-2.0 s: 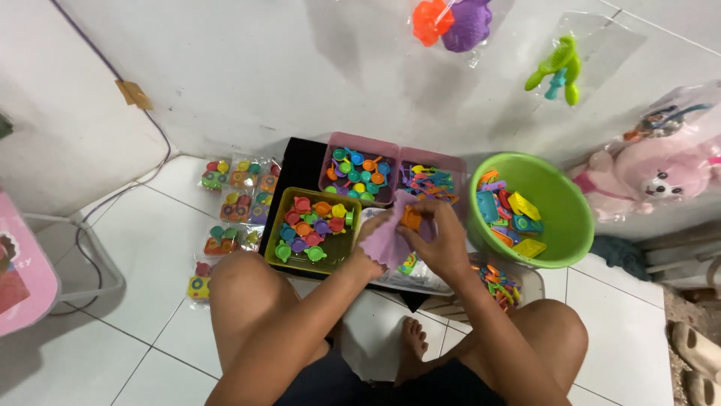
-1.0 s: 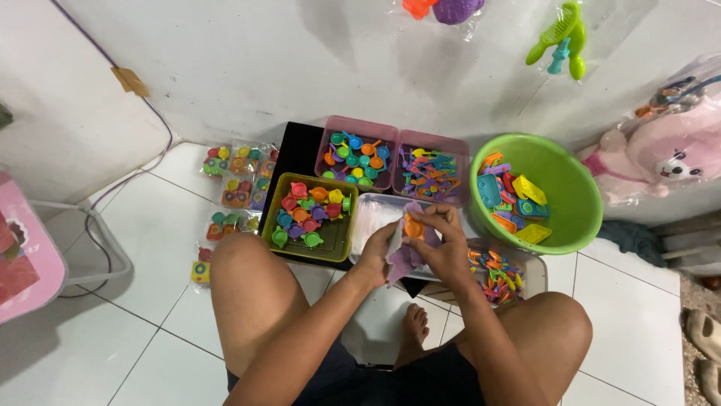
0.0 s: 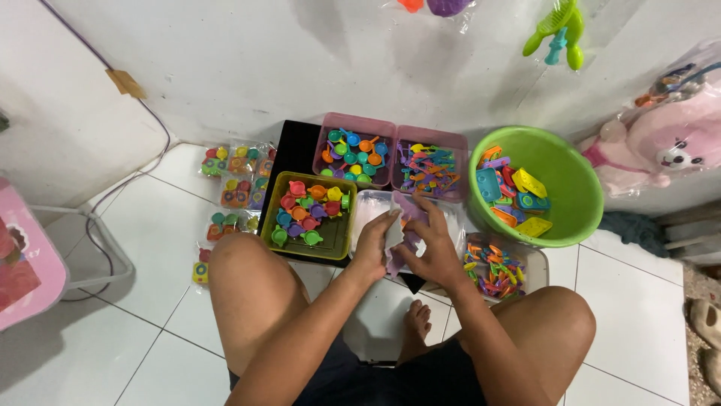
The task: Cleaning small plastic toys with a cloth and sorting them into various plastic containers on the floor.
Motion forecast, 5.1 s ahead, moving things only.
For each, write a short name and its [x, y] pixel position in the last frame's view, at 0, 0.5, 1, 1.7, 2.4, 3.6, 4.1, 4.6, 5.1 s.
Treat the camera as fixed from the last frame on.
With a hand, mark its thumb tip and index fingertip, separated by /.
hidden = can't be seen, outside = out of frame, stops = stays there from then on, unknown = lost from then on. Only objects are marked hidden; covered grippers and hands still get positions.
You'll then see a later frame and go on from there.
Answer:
lavender and white cloth: [401, 231] [406, 232] [404, 226] [410, 220] [415, 230] [416, 223] [405, 225] [407, 234] [408, 233]
left hand: [396, 213]/[399, 213] [404, 226]/[408, 215] [395, 219]/[400, 208] [398, 229]/[402, 218] [407, 221]/[408, 229] [410, 218]/[410, 205] [391, 211]/[399, 225] [398, 215]/[406, 223] [399, 217]/[406, 221]
right hand: [400, 242]/[402, 231] [412, 237]/[408, 225] [432, 218]/[430, 224] [411, 232]/[412, 224] [417, 235]/[421, 230] [419, 235]/[410, 218] [412, 231]/[412, 240] [418, 237]/[406, 232] [412, 232]/[418, 217]

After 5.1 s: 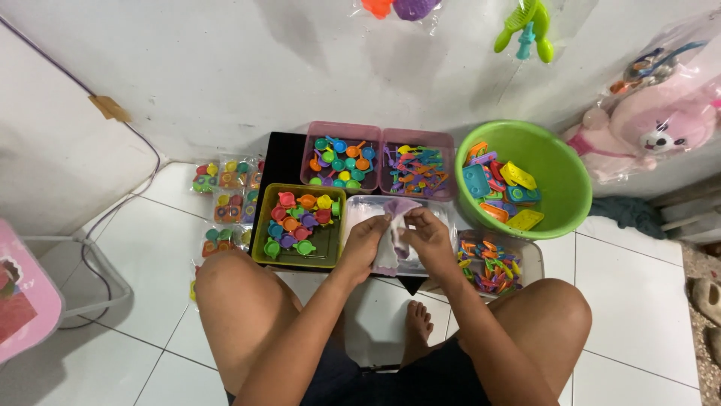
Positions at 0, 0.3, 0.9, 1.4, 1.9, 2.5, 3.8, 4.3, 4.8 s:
lavender and white cloth: [394, 233] [402, 227] [407, 228] [402, 228] [401, 223] [401, 227] [386, 226] [383, 224] [390, 220]
left hand: [385, 219]/[392, 222] [397, 228]/[401, 221] [397, 224]/[401, 219] [398, 227]/[395, 211] [398, 228]/[394, 206] [397, 227]/[394, 209] [382, 216]/[385, 215] [372, 208]/[379, 221] [382, 217]/[387, 221]
right hand: [398, 232]/[403, 217] [401, 228]/[406, 216] [405, 232]/[411, 216] [415, 222]/[413, 217] [408, 221]/[400, 231] [414, 217]/[400, 221] [404, 217]/[388, 211] [386, 234]/[386, 246] [389, 227]/[395, 240]

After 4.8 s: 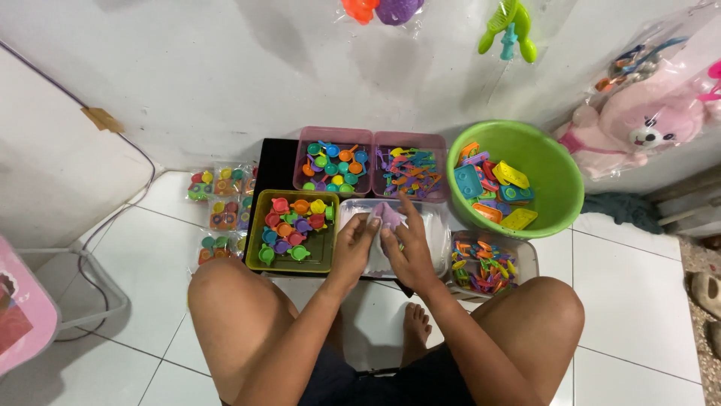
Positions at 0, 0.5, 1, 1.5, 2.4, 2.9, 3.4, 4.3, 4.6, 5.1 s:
lavender and white cloth: [384, 222] [390, 224] [393, 230] [398, 232] [391, 225] [390, 227] [387, 235] [395, 235] [402, 237] [403, 228]
small orange toy cup: hidden hidden [394, 244] [395, 239] hidden hidden hidden [389, 225] stops
left hand: [377, 219]/[382, 223] [382, 222]/[382, 212] [384, 220]/[389, 226] [394, 230]/[395, 226] [382, 218]/[384, 220] [386, 220]/[387, 218] [382, 216]/[383, 228] [379, 217]/[375, 230] [388, 227]/[386, 233] [385, 223]/[386, 235]
right hand: [383, 229]/[390, 241] [412, 212]/[395, 213] [392, 234]/[400, 217] [400, 239]/[406, 214] [404, 233]/[391, 228] [402, 237]/[396, 234] [395, 230]/[398, 223] [397, 229]/[401, 229] [412, 219]/[408, 223] [421, 227]/[416, 221]

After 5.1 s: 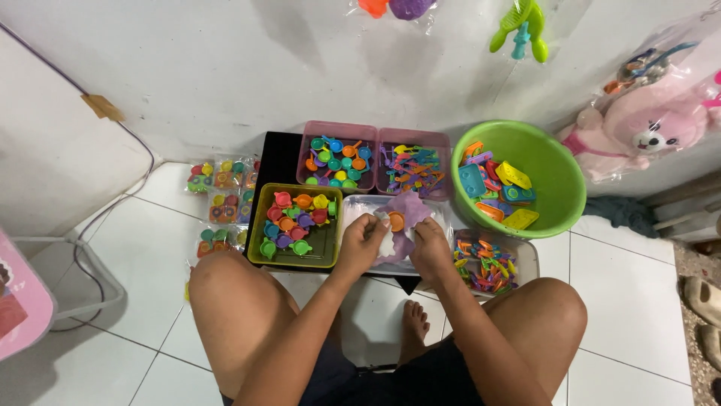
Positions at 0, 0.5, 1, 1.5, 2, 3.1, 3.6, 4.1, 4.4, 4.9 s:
lavender and white cloth: [403, 226] [407, 228] [396, 227] [397, 225] [394, 230] [401, 234] [398, 235] [388, 219] [399, 226] [400, 219]
left hand: [386, 220]/[386, 231] [395, 227]/[393, 236] [385, 217]/[383, 227] [390, 223]/[387, 231] [391, 225]/[388, 231] [392, 225]/[390, 231] [397, 227]/[395, 234] [387, 228]/[381, 233] [390, 221]/[384, 210] [385, 232]/[387, 210]
right hand: [421, 224]/[416, 219] [420, 223]/[413, 218] [410, 233]/[403, 223] [404, 234]/[398, 228] [412, 222]/[407, 219] [411, 219]/[413, 215] [416, 216]/[409, 219] [400, 228]/[393, 224] [399, 232]/[394, 220] [396, 227]/[391, 218]

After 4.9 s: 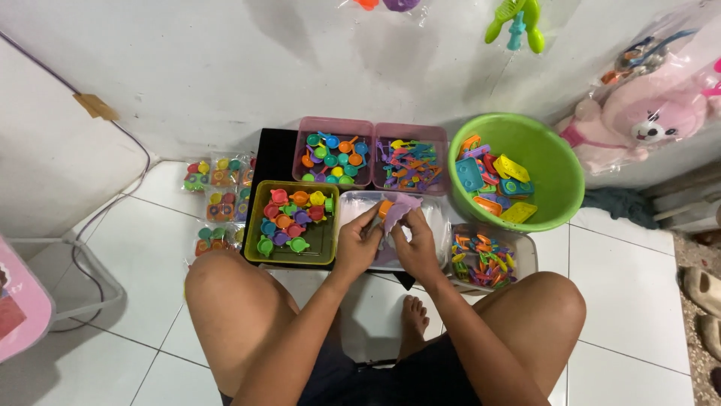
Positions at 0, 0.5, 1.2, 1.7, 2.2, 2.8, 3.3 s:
lavender and white cloth: [397, 217] [397, 219] [396, 211] [399, 238] [393, 211] [392, 232] [398, 210]
small orange toy cup: [385, 209] [397, 211] [393, 217] [389, 222] [379, 221] [388, 219] [367, 202]
left hand: [381, 229]/[383, 207] [385, 228]/[389, 200] [383, 218]/[384, 213] [388, 230]/[396, 214] [377, 215]/[382, 215] [386, 227]/[392, 208] [376, 214]/[365, 191]
right hand: [393, 224]/[388, 216] [402, 222]/[404, 218] [389, 225]/[390, 222] [431, 206]/[401, 217] [387, 225]/[378, 222] [403, 215]/[393, 218] [425, 208]/[409, 197]

